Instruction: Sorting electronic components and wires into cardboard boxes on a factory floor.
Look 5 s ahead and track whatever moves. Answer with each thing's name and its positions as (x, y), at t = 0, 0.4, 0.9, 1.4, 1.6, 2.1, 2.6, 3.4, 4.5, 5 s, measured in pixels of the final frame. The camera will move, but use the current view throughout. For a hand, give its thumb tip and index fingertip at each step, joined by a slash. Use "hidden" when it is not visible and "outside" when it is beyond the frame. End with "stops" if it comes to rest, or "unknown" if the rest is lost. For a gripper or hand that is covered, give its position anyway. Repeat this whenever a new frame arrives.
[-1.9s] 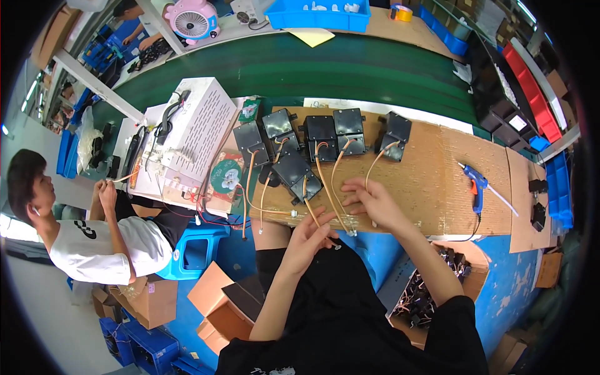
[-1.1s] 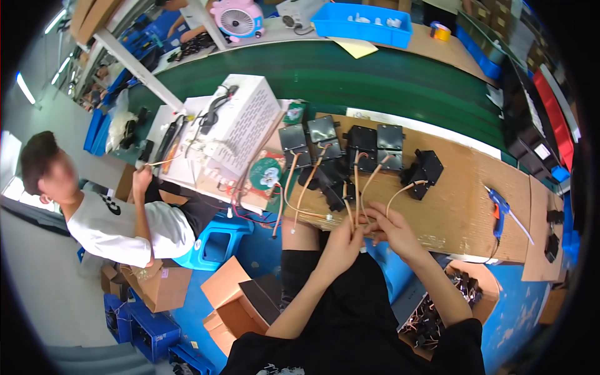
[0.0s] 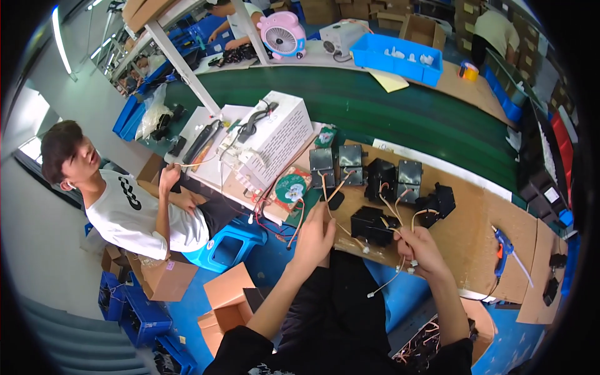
bunch of black wired modules: (398, 199) (418, 204) (427, 209) (422, 200) (435, 201) (427, 202) (428, 199) (412, 157) (416, 201) (417, 197)
pair of black wired modules: (337, 163) (338, 165) (330, 169) (325, 169) (344, 175) (340, 182) (341, 186) hidden hidden hidden
left hand: (331, 226)/(330, 209) (322, 215)/(321, 202) (329, 222)/(326, 212) (374, 179)/(378, 181) (389, 198)/(394, 199) (383, 228)/(388, 231) (357, 255)/(360, 247) (427, 172)/(427, 204) (405, 237)/(408, 247) (431, 225)/(425, 239)
right hand: (402, 230)/(396, 240) (450, 209)/(445, 217) (467, 214)/(459, 216) (477, 184)/(471, 177) (480, 173)/(471, 166) (471, 170)/(461, 163) (471, 162)/(461, 153) (444, 175)/(440, 177) (419, 262)/(410, 275) (410, 259)/(403, 271)

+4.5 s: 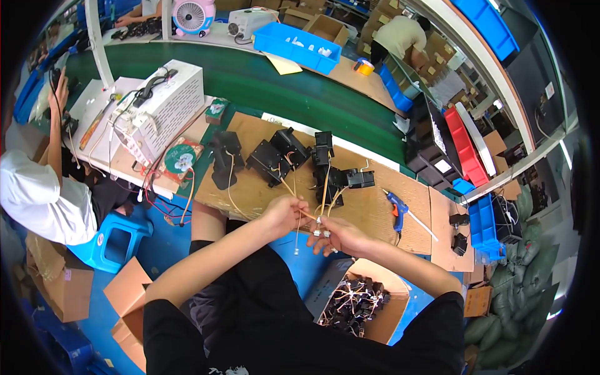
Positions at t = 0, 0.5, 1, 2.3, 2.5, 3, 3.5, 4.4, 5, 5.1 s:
bunch of black wired modules: (307, 167) (308, 164) (312, 165) (307, 171) (312, 174) (316, 180) (328, 182) (387, 320) (359, 336) (354, 337)
left hand: (301, 200)/(305, 210) (326, 187)/(321, 201) (315, 182)/(315, 193) (312, 198)/(317, 208) (316, 195)/(322, 205) (305, 191)/(306, 201) (300, 179)/(302, 181) (398, 291)/(396, 297) (373, 315)/(377, 319) (368, 319)/(371, 323)
right hand: (321, 220)/(314, 234) (310, 220)/(305, 233) (324, 222)/(313, 231) (315, 208)/(309, 219) (313, 219)/(311, 232) (297, 292)/(294, 289) (302, 311)/(298, 312) (289, 341)/(286, 338) outside outside

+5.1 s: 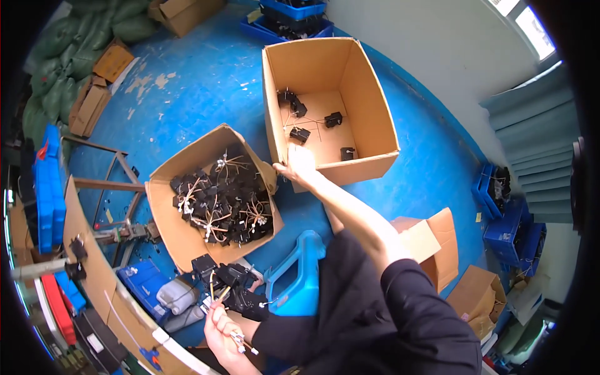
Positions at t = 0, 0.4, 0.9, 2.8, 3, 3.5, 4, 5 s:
bunch of black wired modules: (230, 284) (243, 234) (326, 149) (318, 201) (326, 199) (333, 200) (338, 191) (332, 182)
large open cardboard box: (328, 112) (324, 138) (323, 162) (313, 180) stops
black module with orange wire: (299, 134) (299, 134) (299, 134) (299, 134) (299, 134) (299, 134) (299, 134) (305, 167)
left hand: (207, 309)/(206, 307) (217, 264)/(221, 260) (321, 156)/(327, 156) (323, 222)/(325, 227) (336, 218)/(341, 222) (344, 221)/(342, 229) (307, 190)/(305, 197) (284, 190)/(283, 190)
right hand: (281, 165)/(290, 159) (308, 216)/(316, 215) (325, 255)/(332, 252) (330, 223)/(331, 229) (340, 230)/(345, 236) (338, 215)/(336, 223) (348, 201)/(344, 208) (334, 195)/(333, 199)

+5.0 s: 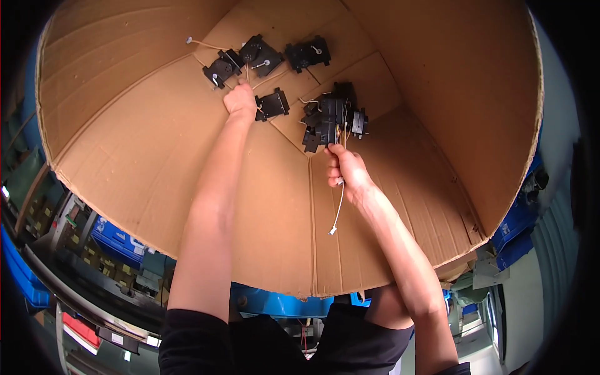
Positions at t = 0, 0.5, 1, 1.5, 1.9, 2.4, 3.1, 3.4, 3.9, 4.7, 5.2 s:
bunch of black wired modules: (333, 117) (330, 118) (321, 123) (312, 120) (316, 123) (315, 130) (322, 115) (329, 122) (349, 114) (340, 119) (309, 127)
black module with orange wire: (223, 68) (223, 68) (223, 68) (223, 68) (223, 68) (223, 68) (223, 68) (223, 68) (289, 74) (297, 68) hidden
black module with orange wire: (262, 55) (262, 55) (262, 55) (262, 55) (262, 55) (262, 55) (257, 66) (290, 53) (322, 49) (317, 97) hidden
black module with orange wire: (308, 53) (313, 54) (365, 110) hidden hidden hidden hidden hidden hidden hidden hidden
black module with orange wire: (272, 104) (271, 98) (299, 133) hidden hidden hidden hidden hidden hidden hidden hidden
left hand: (244, 92)/(243, 90) (270, 105)/(266, 111) (301, 159)/(301, 178) (303, 173)/(294, 183) (307, 176)/(305, 186) (331, 201)/(319, 211) (246, 72)/(246, 73) (294, 82)/(291, 83) (257, 57)/(257, 56) (292, 139)/(291, 158) (296, 169)/(299, 181)
right hand: (332, 151)/(327, 160) (329, 146)/(322, 154) (306, 149)/(310, 163) (294, 156)/(298, 169) (307, 160)/(304, 168) (326, 157)/(317, 164) (350, 166)/(344, 168) (343, 169)/(341, 172) (351, 161)/(347, 163) (324, 169)/(315, 173) (303, 179)/(295, 190)

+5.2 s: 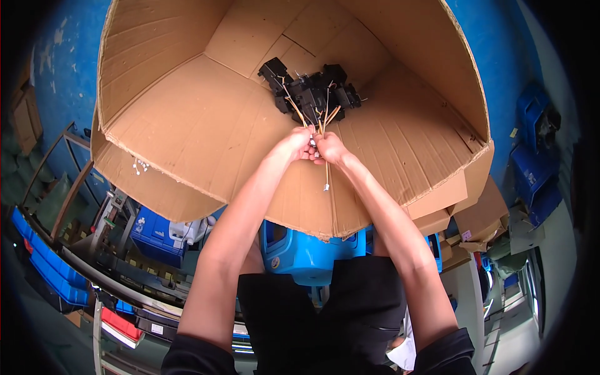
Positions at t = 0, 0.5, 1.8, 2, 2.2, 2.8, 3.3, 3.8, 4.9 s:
left hand: (308, 130)/(313, 140) (322, 122)/(330, 129) (317, 119)/(325, 129) (315, 118)/(323, 128) (320, 117)/(326, 128) (321, 120)/(326, 127) (326, 116)/(330, 127) (324, 122)/(325, 133) (330, 132)/(332, 141)
right hand: (314, 136)/(309, 147) (325, 138)/(324, 143) (337, 111)/(333, 123) (316, 131)/(321, 154) (322, 138)/(325, 159) (352, 132)/(363, 146) (365, 97)/(372, 110) (348, 41)/(349, 59) (328, 149)/(330, 153)

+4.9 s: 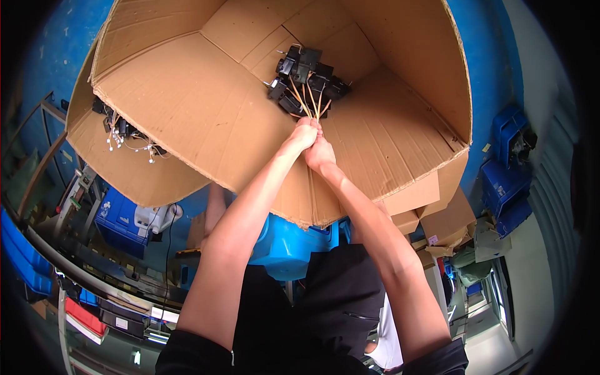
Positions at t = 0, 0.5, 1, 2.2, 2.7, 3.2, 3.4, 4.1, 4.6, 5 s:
bunch of black wired modules: (306, 82) (307, 81) (300, 83) (288, 80) (289, 78) (284, 78) (297, 80) (299, 77) (306, 82) (300, 80)
left hand: (313, 126)/(314, 135) (315, 124)/(312, 131) (304, 121)/(308, 130) (295, 123)/(295, 126) (301, 121)/(303, 127) (300, 120)/(298, 122) (304, 119)/(300, 118) (300, 116)/(296, 110) (308, 121)/(311, 128) (305, 120)/(303, 123)
right hand: (310, 142)/(311, 147) (316, 138)/(314, 148) (300, 151)/(300, 153) (291, 104)/(293, 102) (316, 94)/(311, 94) (282, 101)/(281, 101) (290, 101)/(289, 103) (316, 92)/(313, 100) (313, 113)/(315, 121) (313, 113)/(311, 110)

